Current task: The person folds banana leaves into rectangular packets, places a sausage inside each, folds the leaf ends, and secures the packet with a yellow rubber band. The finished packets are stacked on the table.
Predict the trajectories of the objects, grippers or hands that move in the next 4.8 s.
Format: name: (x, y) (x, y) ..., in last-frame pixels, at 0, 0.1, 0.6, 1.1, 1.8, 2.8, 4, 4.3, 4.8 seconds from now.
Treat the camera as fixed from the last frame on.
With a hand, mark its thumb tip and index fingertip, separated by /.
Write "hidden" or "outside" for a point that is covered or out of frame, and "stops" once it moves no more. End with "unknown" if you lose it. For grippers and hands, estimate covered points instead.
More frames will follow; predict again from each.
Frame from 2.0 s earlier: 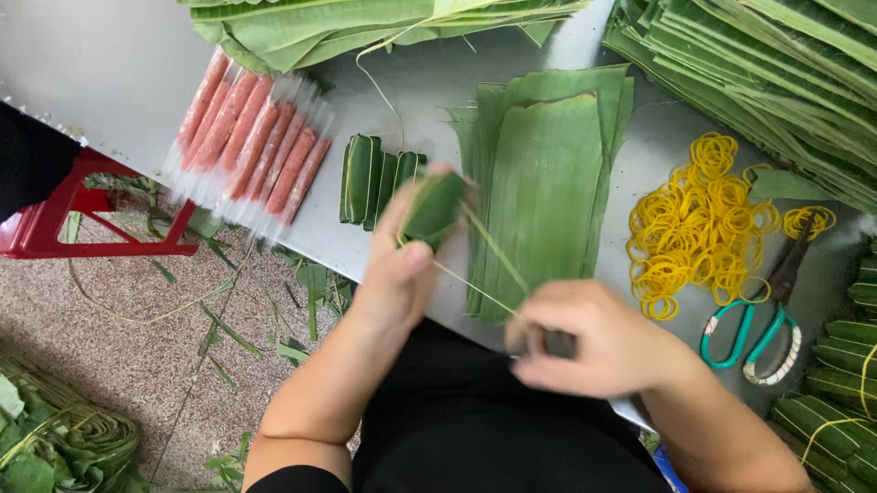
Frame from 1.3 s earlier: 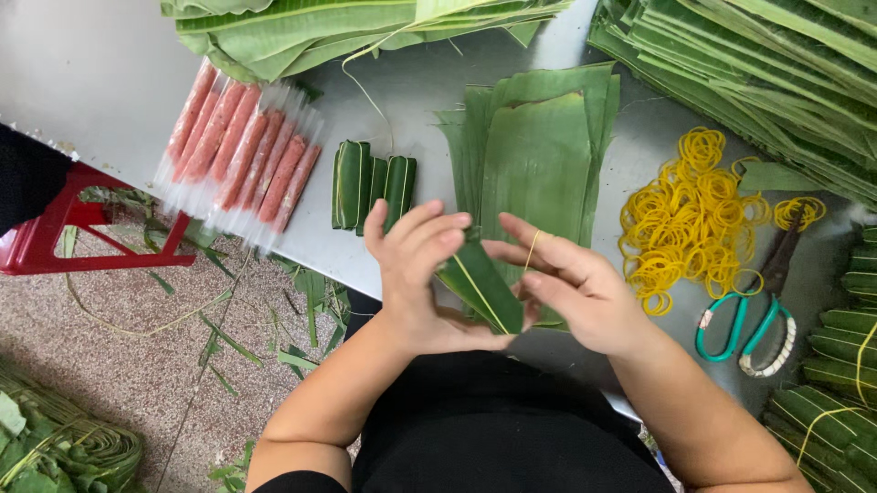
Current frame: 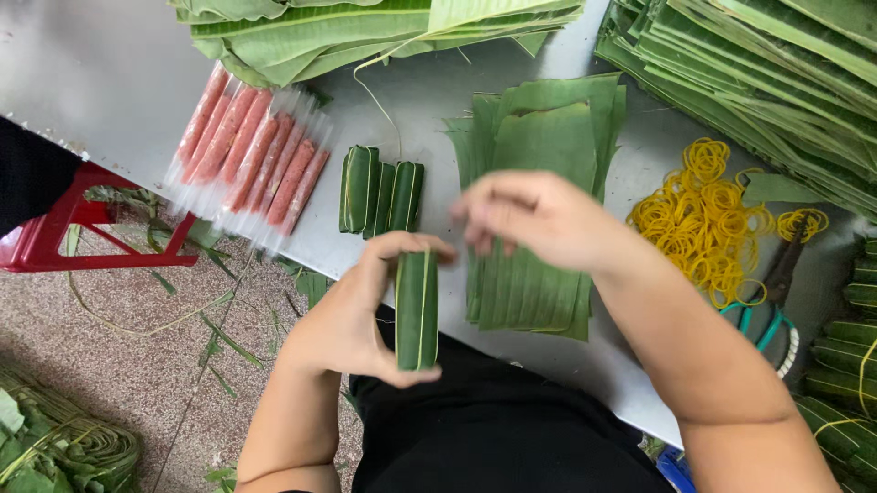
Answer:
banana leaf packet: (417, 310) (403, 273) (332, 166) (328, 195) stops
yellow rubber band: (423, 310) (413, 273) (369, 232) (330, 195) stops
pale banana leaf strip: hidden hidden (505, 83) (467, 190) (454, 225) (186, 174) (517, 329) (547, 268) (538, 219)
left hand: (437, 368)/(426, 240) (431, 330)/(395, 220) (380, 257)/(382, 186) (442, 223)/(455, 202) (428, 224)/(445, 194) (292, 222)/(278, 185) (536, 327)/(525, 316) (505, 277)/(499, 250) (265, 162)/(253, 148)
right hand: (484, 212)/(462, 215) (496, 120)/(462, 123) (543, 156)/(526, 158) (546, 273)/(518, 263) (531, 279)/(532, 259) outside/(831, 89) (537, 293)/(559, 284) (584, 270)/(581, 250) (525, 290)/(504, 267)

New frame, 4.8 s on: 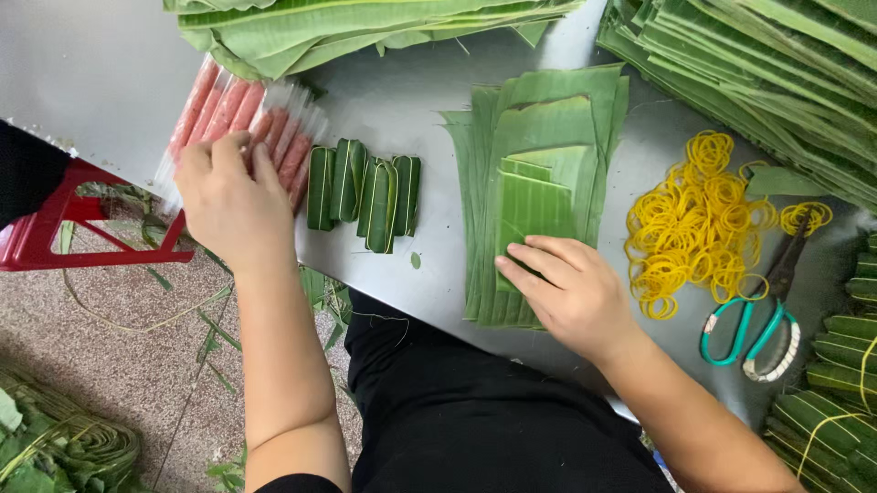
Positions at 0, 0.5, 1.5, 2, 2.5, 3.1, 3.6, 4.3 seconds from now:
pale banana leaf strip: (539, 212) (541, 216) (544, 221) (543, 223) (545, 210) (549, 198) (539, 238) (536, 236)
plastic-wrapped pink sausage: hidden (249, 144) (517, 262) (533, 261) hidden hidden (498, 257) hidden
green banana leaf wrapper: (544, 133) (544, 133) (544, 133) (544, 133) (544, 133) (544, 133) (548, 167) (534, 180)
left hand: (259, 154)/(247, 140) (261, 153)/(248, 147) (484, 257)/(499, 250) (504, 263)/(495, 263) (533, 262)/(530, 243) (530, 238)/(527, 219) (508, 327)/(517, 304) (528, 289)/(527, 265)
right hand: (525, 284)/(503, 261) (510, 296)/(505, 263) (563, 282)/(544, 279) (563, 263)/(576, 268) (555, 267)/(555, 242) (557, 251)/(552, 228) (551, 287)/(547, 257) (544, 292)/(541, 258)

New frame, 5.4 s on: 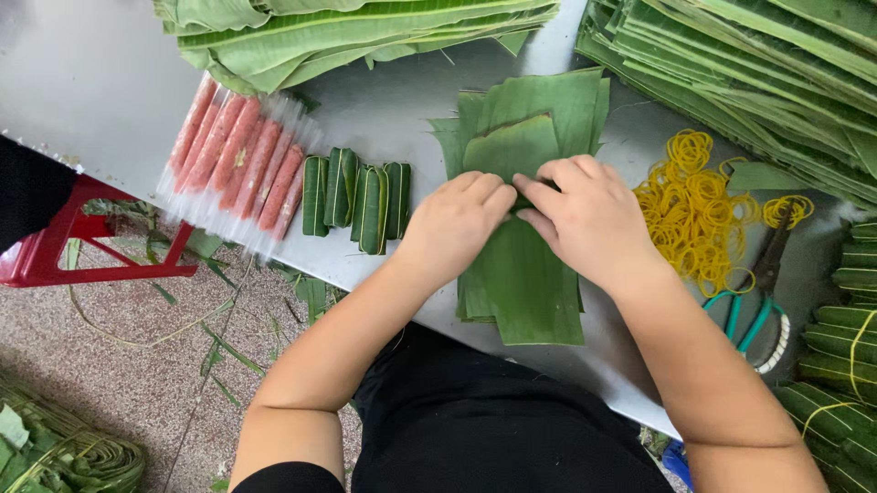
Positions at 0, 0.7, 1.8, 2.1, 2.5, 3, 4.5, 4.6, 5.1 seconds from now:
green banana leaf wrapper: (515, 162) (517, 180) (517, 290) (520, 336) (524, 327) (525, 318) (525, 324) (519, 313) (525, 293)
green banana leaf sheet: (534, 288) (534, 288) (534, 288) (534, 288) (534, 288) (534, 288) (531, 224) (523, 217) (478, 197)
left hand: (505, 223)/(505, 198) (516, 201)/(503, 142) (526, 348)/(507, 254) (521, 351)/(532, 287) (514, 350)/(539, 291) (488, 319)/(523, 286) (516, 365)/(546, 279) (522, 349)/(535, 263) (529, 355)/(516, 239)
right hand: (530, 217)/(522, 184) (536, 199)/(532, 154) (524, 326)/(516, 272) (526, 343)/(503, 315) (522, 337)/(505, 319) (505, 313)/(493, 303) (645, 206)/(661, 198) (684, 207)/(696, 200) (658, 229)/(660, 219)

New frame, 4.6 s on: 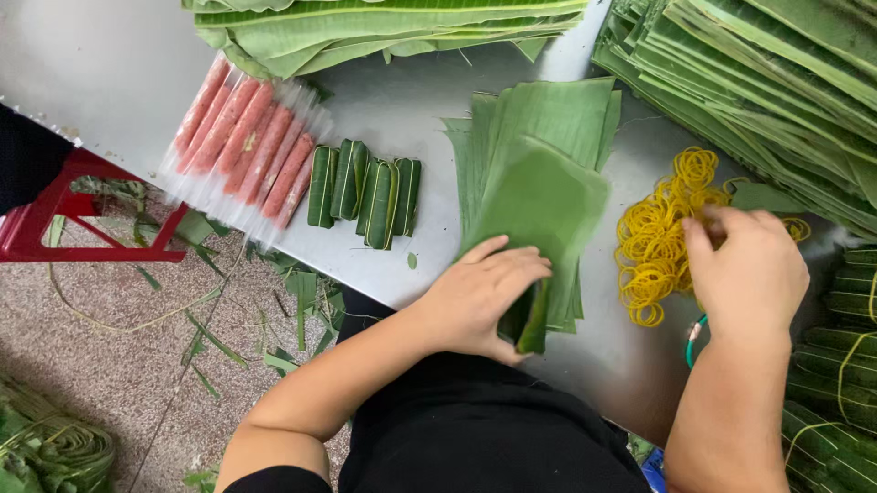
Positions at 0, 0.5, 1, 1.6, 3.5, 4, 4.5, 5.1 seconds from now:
green banana leaf wrapper: (528, 315) (538, 295) (538, 322) (496, 229) (309, 176) stops
yellow rubber band: hidden (661, 227) (583, 253) (494, 257) hidden hidden hidden hidden
pile of large banana leaves: (373, 27) (373, 27) (373, 27) (373, 27) hidden (390, 54) (411, 68) (426, 104)
torn banana leaf pieces: hidden hidden hidden hidden hidden hidden (258, 76) (271, 104)
green banana leaf sheet: (541, 219) (488, 242) stops
left hand: (527, 351)/(546, 267) (538, 356)/(533, 240) (522, 369)/(542, 253) (483, 243)/(515, 192) (335, 223)/(318, 157) (271, 128)/(251, 76) (290, 133)/(299, 88) (291, 76)/(314, 58)
right hand: (692, 220)/(704, 214) (671, 239)/(673, 230) (611, 241)/(603, 269) (514, 299)/(514, 281) unknown

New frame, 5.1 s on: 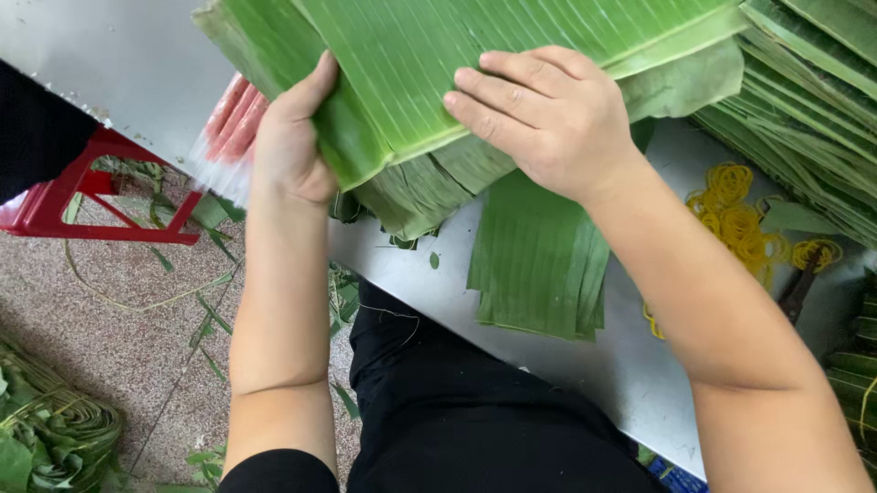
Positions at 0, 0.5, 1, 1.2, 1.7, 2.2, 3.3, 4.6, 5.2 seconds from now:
pile of large banana leaves: (459, 96) (436, 97) (411, 97) (413, 95) (425, 26) stops
torn banana leaf pieces: (302, 89) (101, 130) (183, 144) (253, 167) (221, 182) (294, 267) (488, 302) (535, 298) (533, 221)
left hand: (324, 60)/(347, 44) (77, 123)/(122, 119) (276, 202)/(271, 176) (332, 206)/(332, 170) (214, 234)/(223, 203) (277, 256)/(266, 253) (445, 225)/(516, 232) (516, 316)/(513, 302) (287, 110)/(273, 100)

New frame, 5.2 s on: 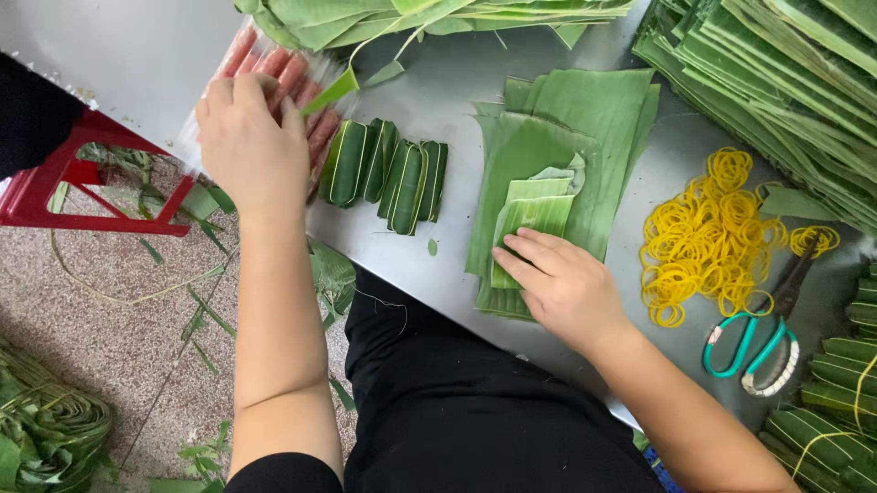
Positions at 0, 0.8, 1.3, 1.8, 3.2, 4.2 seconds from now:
torn banana leaf pieces: (534, 219) (557, 230) (550, 221) (555, 208) (558, 211) hidden
plastic-wrapped pink sausage: (285, 82) (530, 263) (535, 262) hidden hidden hidden
green banana leaf sheet: (528, 157) (528, 157) (528, 157) (528, 157) (545, 180) (552, 163)
left hand: (286, 101)/(272, 90) (499, 255)/(515, 250) (516, 270)/(506, 259) (527, 264)/(538, 243) (539, 235)/(532, 216) (541, 209)/(547, 183)
right hand: (524, 279)/(499, 251) (565, 275)/(560, 282) (549, 273)/(562, 267) (552, 268)/(555, 249) (559, 257)/(573, 231) (560, 212)/(567, 188)

